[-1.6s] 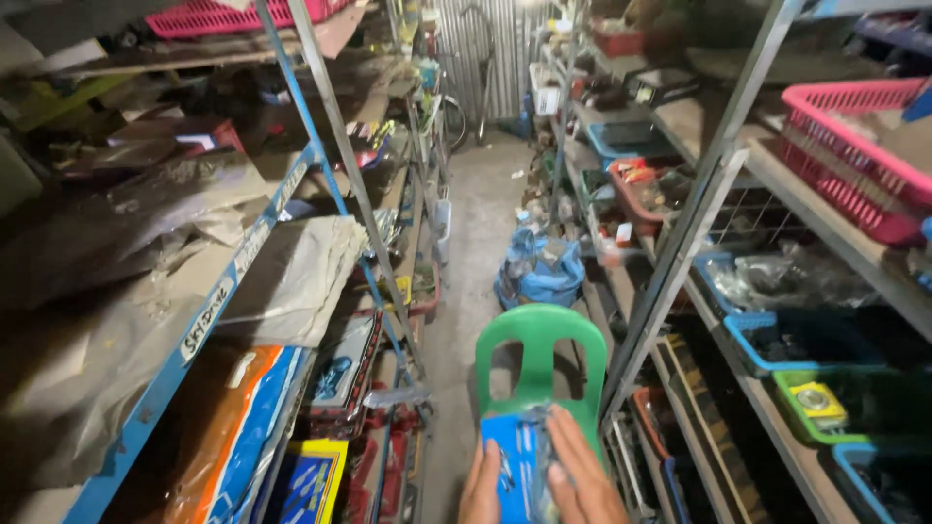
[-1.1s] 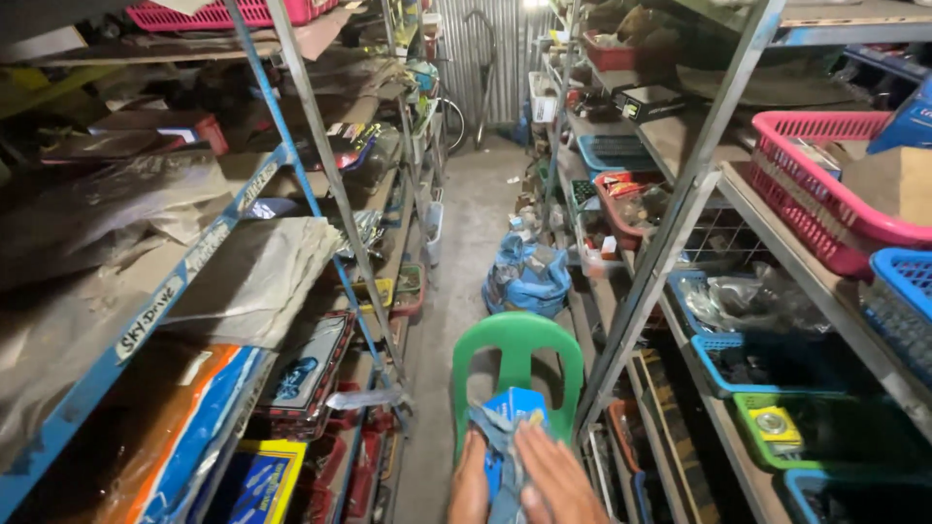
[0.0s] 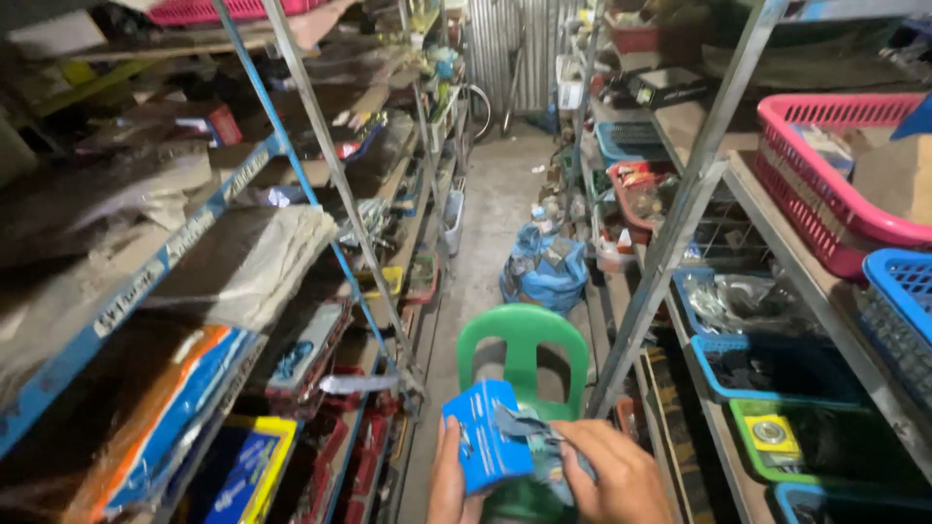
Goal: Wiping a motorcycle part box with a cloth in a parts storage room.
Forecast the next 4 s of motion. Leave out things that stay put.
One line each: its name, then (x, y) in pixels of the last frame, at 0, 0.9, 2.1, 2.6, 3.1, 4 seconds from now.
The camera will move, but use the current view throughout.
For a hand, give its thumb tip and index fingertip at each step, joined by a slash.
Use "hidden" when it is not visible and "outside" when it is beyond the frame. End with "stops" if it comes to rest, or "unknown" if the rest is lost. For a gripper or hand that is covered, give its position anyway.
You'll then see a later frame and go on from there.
blue motorcycle part box: (488, 434) (449, 471) (491, 445) (478, 424) (437, 424) (513, 465)
gray-blue cloth: (545, 445) (446, 409) (504, 441) (472, 457) (422, 452) (523, 416)
left hand: (451, 424)/(464, 406) (425, 445)/(430, 412) (464, 435)/(476, 414) (442, 432)/(464, 425) (402, 424)/(429, 418) (490, 446)/(504, 422)
right hand: (568, 455)/(555, 430) (456, 417)/(464, 374) (516, 466)/(507, 414) (488, 484)/(479, 436) (424, 489)/(430, 446) (531, 417)/(529, 390)

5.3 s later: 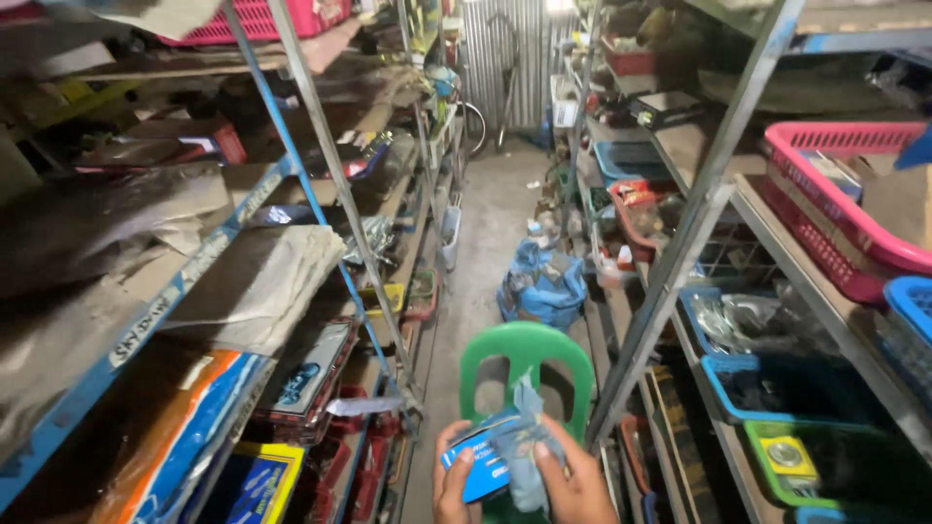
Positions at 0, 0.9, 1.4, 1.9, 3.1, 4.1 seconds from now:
blue motorcycle part box: (482, 458) (449, 461) (497, 430) (538, 438) (429, 422) (520, 493)
gray-blue cloth: (524, 444) (497, 457) (529, 435) (568, 382) (338, 471) (521, 434)
left hand: (466, 458)/(465, 423) (414, 464)/(445, 438) (486, 448)/(517, 424) (530, 459)/(513, 396) (383, 470)/(414, 445) (495, 483)/(515, 460)
right hand: (540, 457)/(536, 420) (498, 478)/(500, 425) (535, 462)/(524, 412) (594, 427)/(588, 354) (344, 512)/(351, 469) (537, 455)/(524, 405)

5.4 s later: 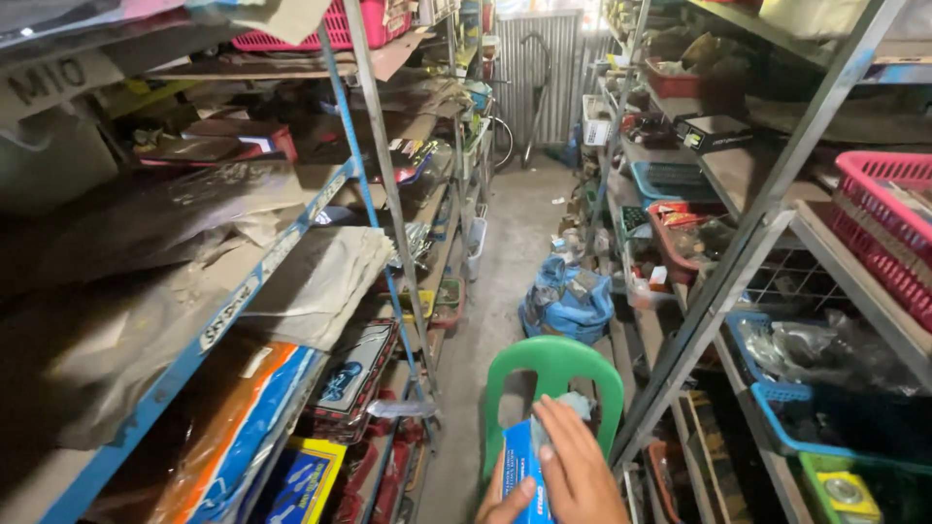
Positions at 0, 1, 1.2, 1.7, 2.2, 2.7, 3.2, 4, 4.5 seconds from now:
blue motorcycle part box: (524, 473) (526, 459) (546, 459) (563, 454) (543, 459) (510, 471) (531, 473) (566, 456) (540, 461)
gray-blue cloth: (565, 413) (564, 451) (588, 455) (604, 448) (583, 440) (535, 454) (549, 447) (616, 450) (577, 461)
left hand: (526, 492)/(523, 437) (519, 480)/(518, 435) (544, 483)/(538, 438) (557, 469)/(538, 425) (511, 461)/(514, 417) (477, 455)/(495, 442) (515, 472)/(519, 446) (550, 447)/(564, 434) (523, 461)/(543, 441)
right hand: (545, 454)/(537, 411) (528, 509)/(523, 464) (551, 510)/(551, 468) (589, 498)/(580, 450) (589, 442)/(578, 396) (543, 474)/(536, 425) (559, 464)/(554, 416) (632, 476)/(615, 432) (598, 489)/(582, 443)

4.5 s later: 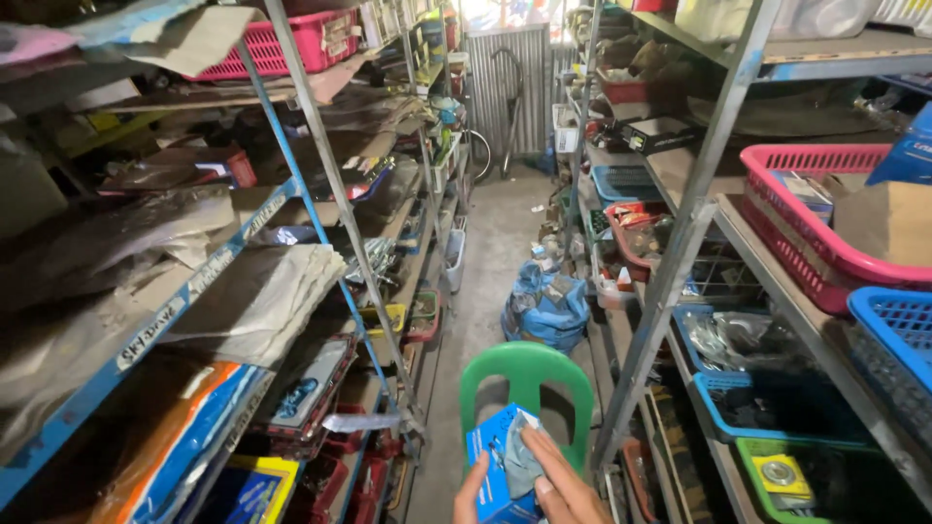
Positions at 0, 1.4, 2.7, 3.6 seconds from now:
blue motorcycle part box: (502, 466) (472, 483) (495, 490) (471, 484)
gray-blue cloth: (521, 458) (486, 434) (495, 428) (476, 481)
left hand: (485, 467)/(506, 446) (442, 471)/(478, 455) (476, 480)/(496, 464) (457, 490)/(478, 472)
right hand: (541, 484)/(527, 440) (496, 461)/(493, 410) (502, 441)/(489, 413) outside/(472, 459)

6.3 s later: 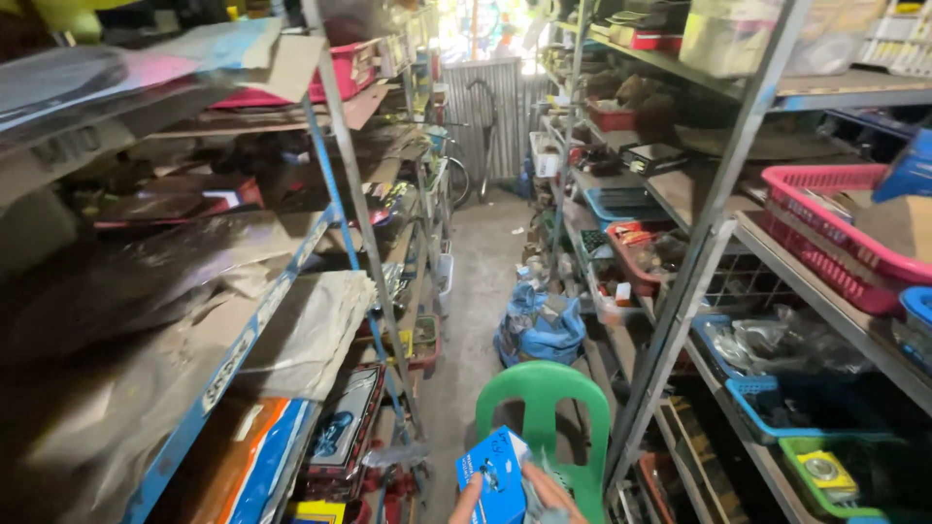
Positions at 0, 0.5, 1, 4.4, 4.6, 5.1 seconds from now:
blue motorcycle part box: hidden hidden (547, 473) (530, 493) (514, 478) (516, 494)
gray-blue cloth: (543, 498) (565, 472) (610, 494) (595, 464) (569, 473) (563, 490)
right hand: (529, 502)/(520, 462) (558, 453)/(545, 434) (610, 497)/(592, 454) (593, 478)/(578, 436) (550, 511)/(555, 452) (551, 513)/(555, 462)

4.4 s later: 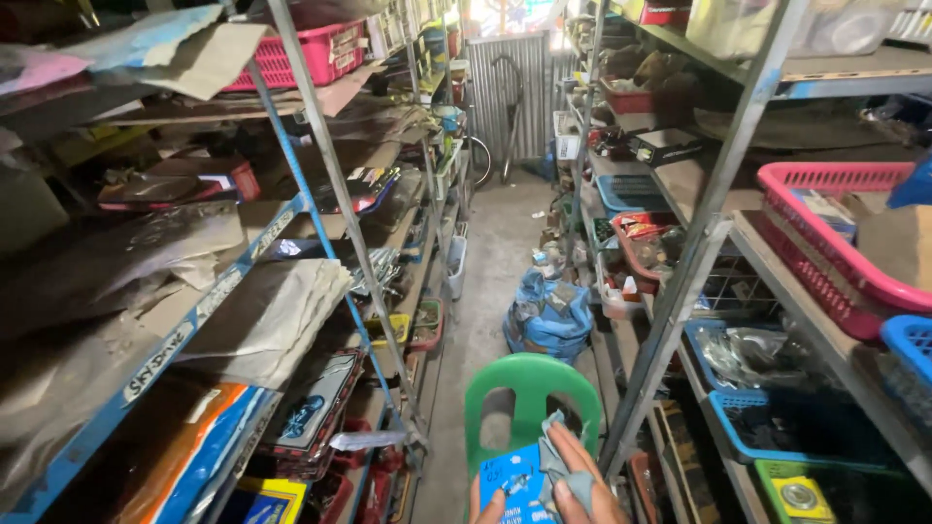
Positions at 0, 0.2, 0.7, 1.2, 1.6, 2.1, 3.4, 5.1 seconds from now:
blue motorcycle part box: (514, 488) (498, 471) (498, 488) (517, 485) (533, 488) (550, 497) (521, 493) (501, 478)
gray-blue cloth: (562, 466) (536, 472) (527, 489) (558, 477) (590, 484) (615, 499) (560, 494) (542, 493)
left hand: (494, 512)/(492, 496) (488, 476)/(483, 458) (479, 485)/(474, 465) (497, 484)/(495, 457) (522, 476)/(512, 455) (527, 495)/(524, 472) (507, 484)/(510, 469) (484, 476)/(498, 460)
right hand: (557, 479)/(549, 436) (513, 508)/(525, 451) (513, 511)/(522, 460) (545, 501)/(551, 449) (582, 512)/(576, 463) outside/(596, 476) (553, 514)/(554, 460) (534, 504)/(530, 456)

